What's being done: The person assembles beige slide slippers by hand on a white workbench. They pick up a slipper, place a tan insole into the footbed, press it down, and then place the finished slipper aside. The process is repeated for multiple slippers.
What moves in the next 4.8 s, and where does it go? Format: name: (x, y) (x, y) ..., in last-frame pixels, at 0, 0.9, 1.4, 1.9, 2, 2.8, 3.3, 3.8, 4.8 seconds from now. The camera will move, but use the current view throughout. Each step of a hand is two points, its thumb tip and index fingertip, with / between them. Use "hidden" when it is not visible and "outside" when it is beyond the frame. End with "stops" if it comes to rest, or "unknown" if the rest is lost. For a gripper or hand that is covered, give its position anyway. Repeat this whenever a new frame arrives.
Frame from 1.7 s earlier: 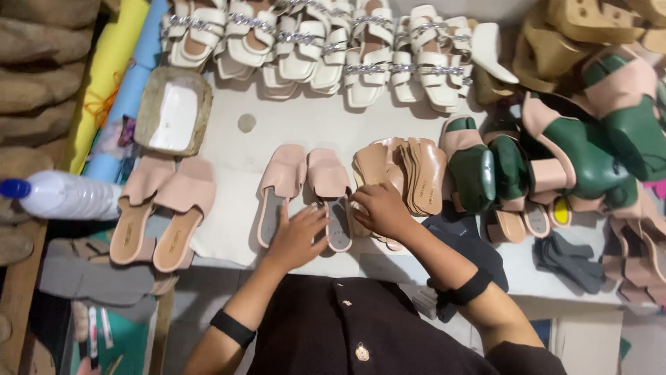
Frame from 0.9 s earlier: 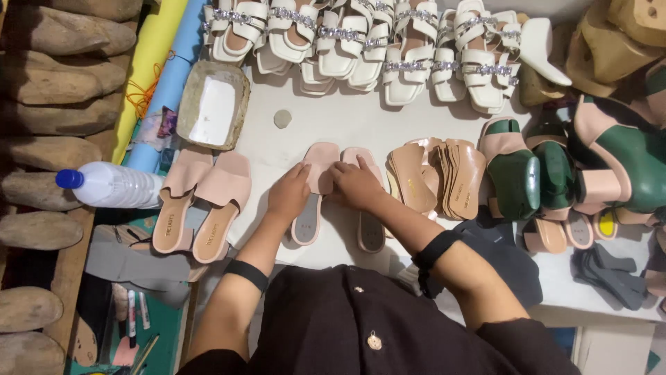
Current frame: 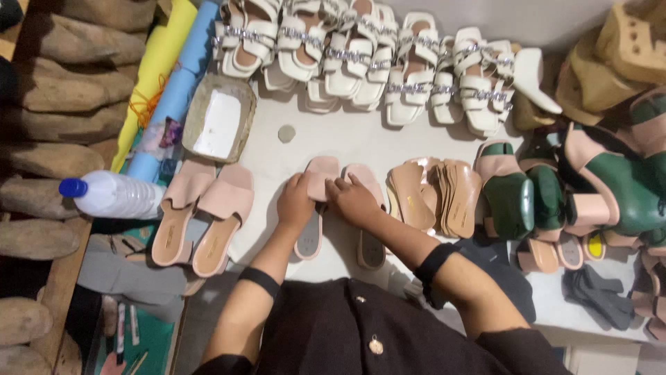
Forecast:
left hand: (308, 196)/(308, 173) (300, 203)/(297, 182) (315, 210)/(304, 181) (309, 200)/(306, 188) (312, 196)/(304, 183) (334, 204)/(303, 185) (320, 208)/(315, 192) (319, 204)/(316, 197) (312, 186)/(307, 180)
right hand: (332, 200)/(329, 178) (335, 203)/(335, 182) (333, 205)/(336, 179) (328, 213)/(333, 178) (327, 216)/(335, 179) (330, 207)/(337, 179) (335, 197)/(312, 176) (333, 196)/(324, 191) (342, 188)/(326, 168)

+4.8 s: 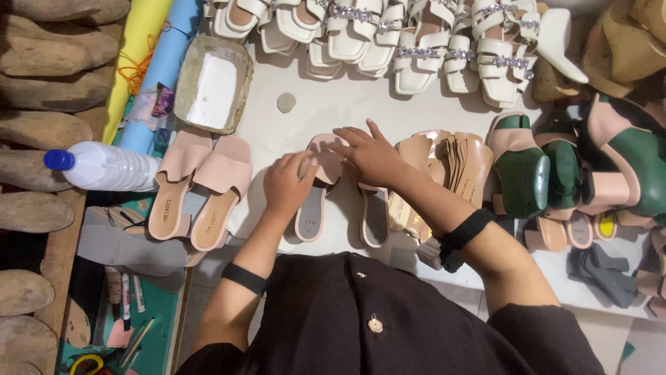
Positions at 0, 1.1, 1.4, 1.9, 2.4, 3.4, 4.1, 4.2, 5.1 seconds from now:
beige slide slipper: (317, 187) (321, 181) (320, 182) (316, 183) (322, 176) (327, 170) (327, 164) stops
left hand: (315, 163)/(310, 157) (303, 169)/(310, 145) (305, 167)/(310, 147) (302, 166)/(312, 153) (309, 164)/(306, 136) (320, 173)/(316, 141) (401, 217)/(411, 195) (413, 225)/(423, 200) (410, 227)/(419, 200)
right hand: (348, 166)/(331, 144) (333, 170)/(333, 150) (334, 162)/(335, 150) (329, 172)/(315, 157) (336, 159)/(333, 138) (380, 155)/(382, 146) (462, 200)/(471, 168) (459, 195)/(465, 165) (430, 146)/(431, 138)

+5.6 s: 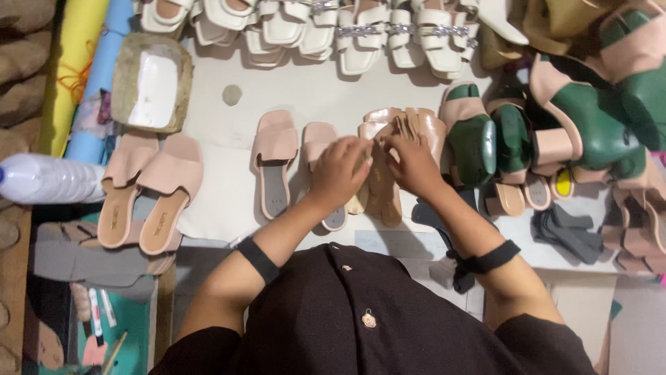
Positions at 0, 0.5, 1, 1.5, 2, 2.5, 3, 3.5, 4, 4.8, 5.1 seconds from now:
tan insole with gold logo: (381, 161) (384, 172) (382, 183) (374, 158) (377, 205) (234, 191) (243, 183) stops
left hand: (371, 165)/(373, 147) (381, 158)/(373, 161) (363, 131)/(358, 134) (368, 130)/(362, 116) (353, 177)/(355, 170) (219, 202)/(222, 193) (235, 210)/(233, 206) (243, 207)/(239, 208) stops
right hand: (387, 158)/(385, 145) (394, 200)/(396, 197) (421, 254)/(421, 252) (470, 279)/(474, 277) (411, 192)/(416, 190) (254, 163)/(259, 160) (256, 146)/(260, 145) (255, 142)/(258, 141) (255, 145)/(259, 143) stops

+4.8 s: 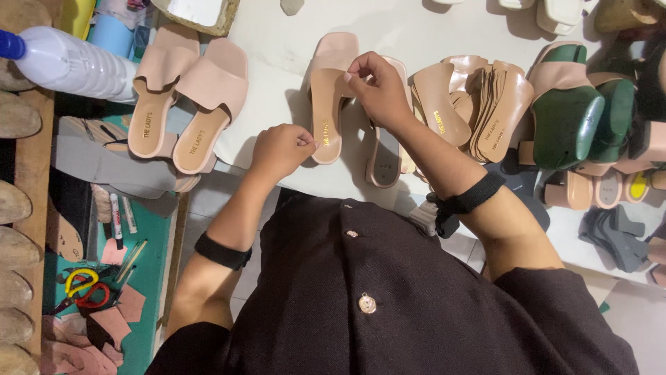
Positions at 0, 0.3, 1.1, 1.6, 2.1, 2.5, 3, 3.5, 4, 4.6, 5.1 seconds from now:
left hand: (317, 146)/(310, 144) (315, 146)/(310, 144) (314, 146)/(307, 144) (316, 150)/(309, 120) (315, 151)/(314, 113) (315, 150)/(320, 132) (315, 149)/(320, 132) (315, 150)/(321, 132) (315, 152)/(321, 132) (318, 151)/(328, 141) (312, 159)/(337, 138)

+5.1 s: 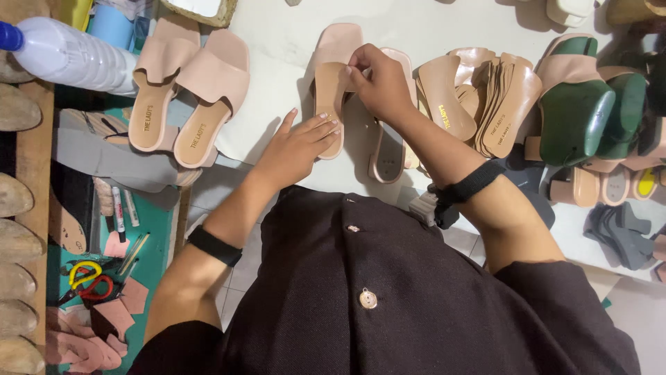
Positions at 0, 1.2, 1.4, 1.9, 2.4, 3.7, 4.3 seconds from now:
left hand: (313, 155)/(338, 133) (312, 151)/(337, 138) (312, 152)/(337, 137) (309, 152)/(335, 138) (309, 151)/(333, 138) (309, 156)/(334, 139) (310, 159)/(322, 137)
right hand: (351, 69)/(356, 65) (348, 106)/(344, 98) (350, 100)/(343, 87) (364, 106)/(344, 93) (348, 129)/(325, 99) (344, 130)/(354, 103) (339, 129)/(326, 108)

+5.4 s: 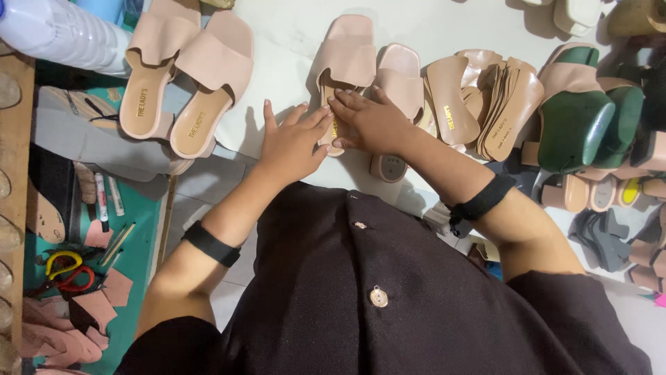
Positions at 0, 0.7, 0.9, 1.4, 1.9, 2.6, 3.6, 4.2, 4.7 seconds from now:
left hand: (327, 147)/(330, 117) (323, 147)/(328, 122) (321, 145)/(327, 121) (325, 147)/(330, 116) (322, 147)/(323, 130) (323, 146)/(325, 126) (294, 126)/(309, 103) (304, 135)/(321, 118) (319, 152)/(320, 115)
right hand: (337, 148)/(332, 98) (341, 148)/(326, 74) (345, 147)/(329, 81) (330, 84)/(346, 93) (329, 100)/(329, 84) (328, 95)/(327, 80) (324, 173)/(316, 130) (335, 159)/(315, 148) (328, 154)/(324, 127)

